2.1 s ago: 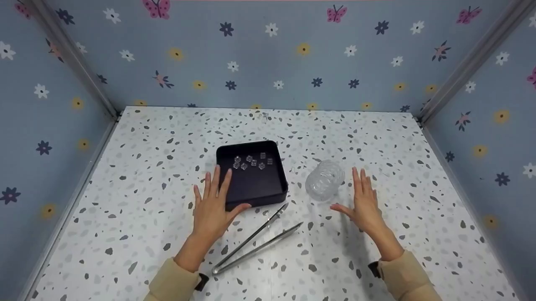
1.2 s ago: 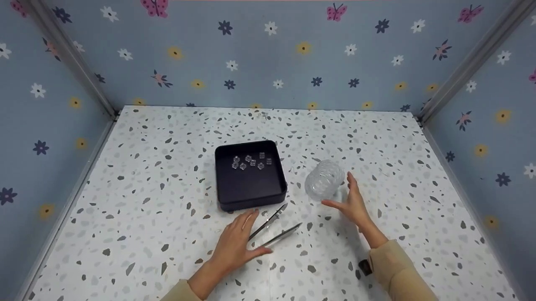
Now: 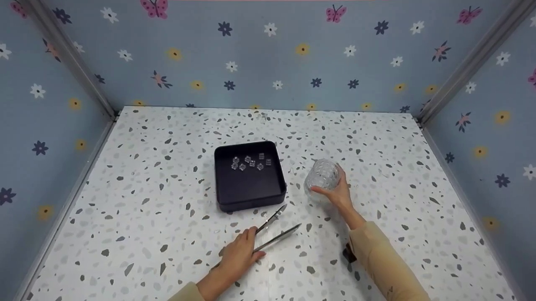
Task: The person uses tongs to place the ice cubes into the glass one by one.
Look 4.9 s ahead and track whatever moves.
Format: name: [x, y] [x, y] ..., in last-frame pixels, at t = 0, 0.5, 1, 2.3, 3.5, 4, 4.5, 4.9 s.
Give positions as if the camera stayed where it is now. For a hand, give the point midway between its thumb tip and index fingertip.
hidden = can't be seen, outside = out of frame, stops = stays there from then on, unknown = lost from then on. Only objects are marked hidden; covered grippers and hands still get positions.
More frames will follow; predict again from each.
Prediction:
metal tongs: [254, 245] [253, 245] [252, 243] [228, 209] [221, 187] stops
clear ribbed glass: [322, 177] [321, 179] [321, 183] [318, 199] [309, 211] stops
left hand: [255, 237] [255, 236] [253, 233] [228, 199] [221, 179] stops
right hand: [319, 172] [316, 174] [315, 177] [311, 194] [303, 205] stops

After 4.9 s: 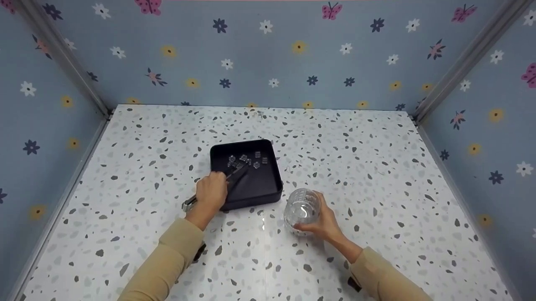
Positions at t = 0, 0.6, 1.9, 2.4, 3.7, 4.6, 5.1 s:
metal tongs: [218, 183] [217, 184] [220, 188] [233, 196] [262, 214] [261, 210] [247, 206]
clear ice cube: [240, 166] [241, 166] [251, 162] [266, 167] [301, 187] hidden hidden
left hand: [220, 178] [218, 180] [221, 179] [233, 188] [265, 209] [261, 203] [248, 197]

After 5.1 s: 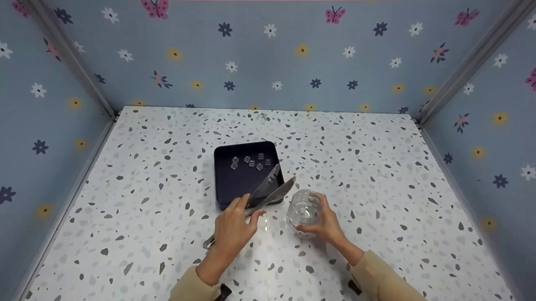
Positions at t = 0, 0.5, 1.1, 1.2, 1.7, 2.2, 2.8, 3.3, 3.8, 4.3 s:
metal tongs: [250, 207] [239, 202] [228, 193] [226, 192] [220, 188] [218, 185] stops
left hand: [251, 198] [240, 194] [228, 186] [226, 185] [220, 181] [217, 180] stops

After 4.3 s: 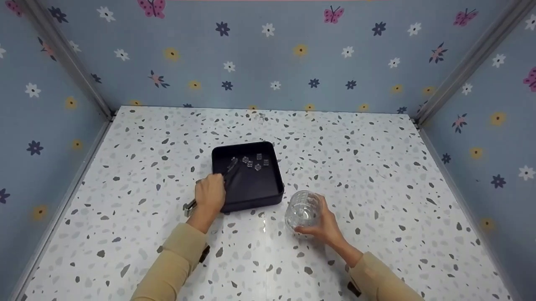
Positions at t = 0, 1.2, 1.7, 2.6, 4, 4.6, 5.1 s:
metal tongs: [214, 183] [214, 184] [218, 188] [236, 198] [265, 215] [262, 213] [246, 205]
clear ice cube: [234, 166] [239, 163] [247, 159] [271, 169] [304, 191] hidden hidden
left hand: [213, 180] [213, 180] [220, 180] [238, 190] [267, 210] [263, 206] [247, 196]

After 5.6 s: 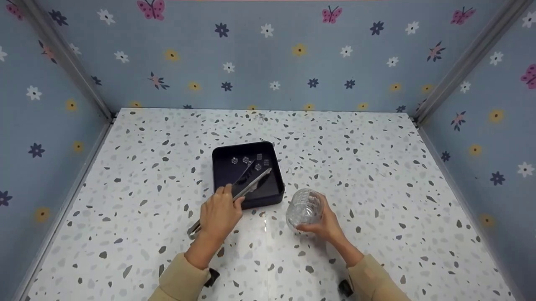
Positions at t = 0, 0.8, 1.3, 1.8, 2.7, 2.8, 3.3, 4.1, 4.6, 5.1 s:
metal tongs: [231, 195] [215, 184] [215, 179] [217, 176] [216, 179] [216, 179] [216, 180] [213, 181] [219, 187] [232, 194]
clear ice cube: [234, 161] [234, 161] [234, 161] [234, 161] [235, 161] [235, 161] [236, 162] [237, 158] [247, 158] [265, 164]
left hand: [231, 187] [215, 177] [214, 173] [217, 172] [216, 172] [216, 172] [215, 174] [211, 175] [220, 178] [232, 186]

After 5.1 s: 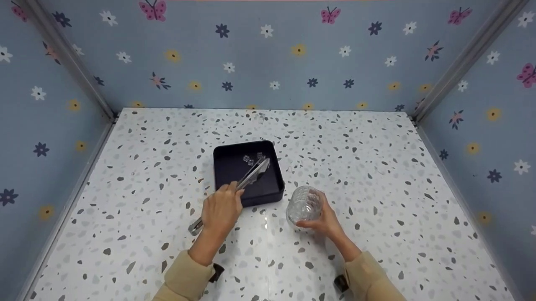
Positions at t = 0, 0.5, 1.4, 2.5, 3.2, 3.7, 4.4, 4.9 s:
metal tongs: [233, 191] [248, 203] [265, 214] [257, 209] [245, 200] [240, 193] [240, 183] [241, 181]
clear ice cube: [265, 161] [284, 173] [303, 186] hidden hidden hidden hidden hidden
left hand: [233, 184] [250, 197] [267, 206] [256, 200] [245, 191] [237, 184] [239, 177] [240, 176]

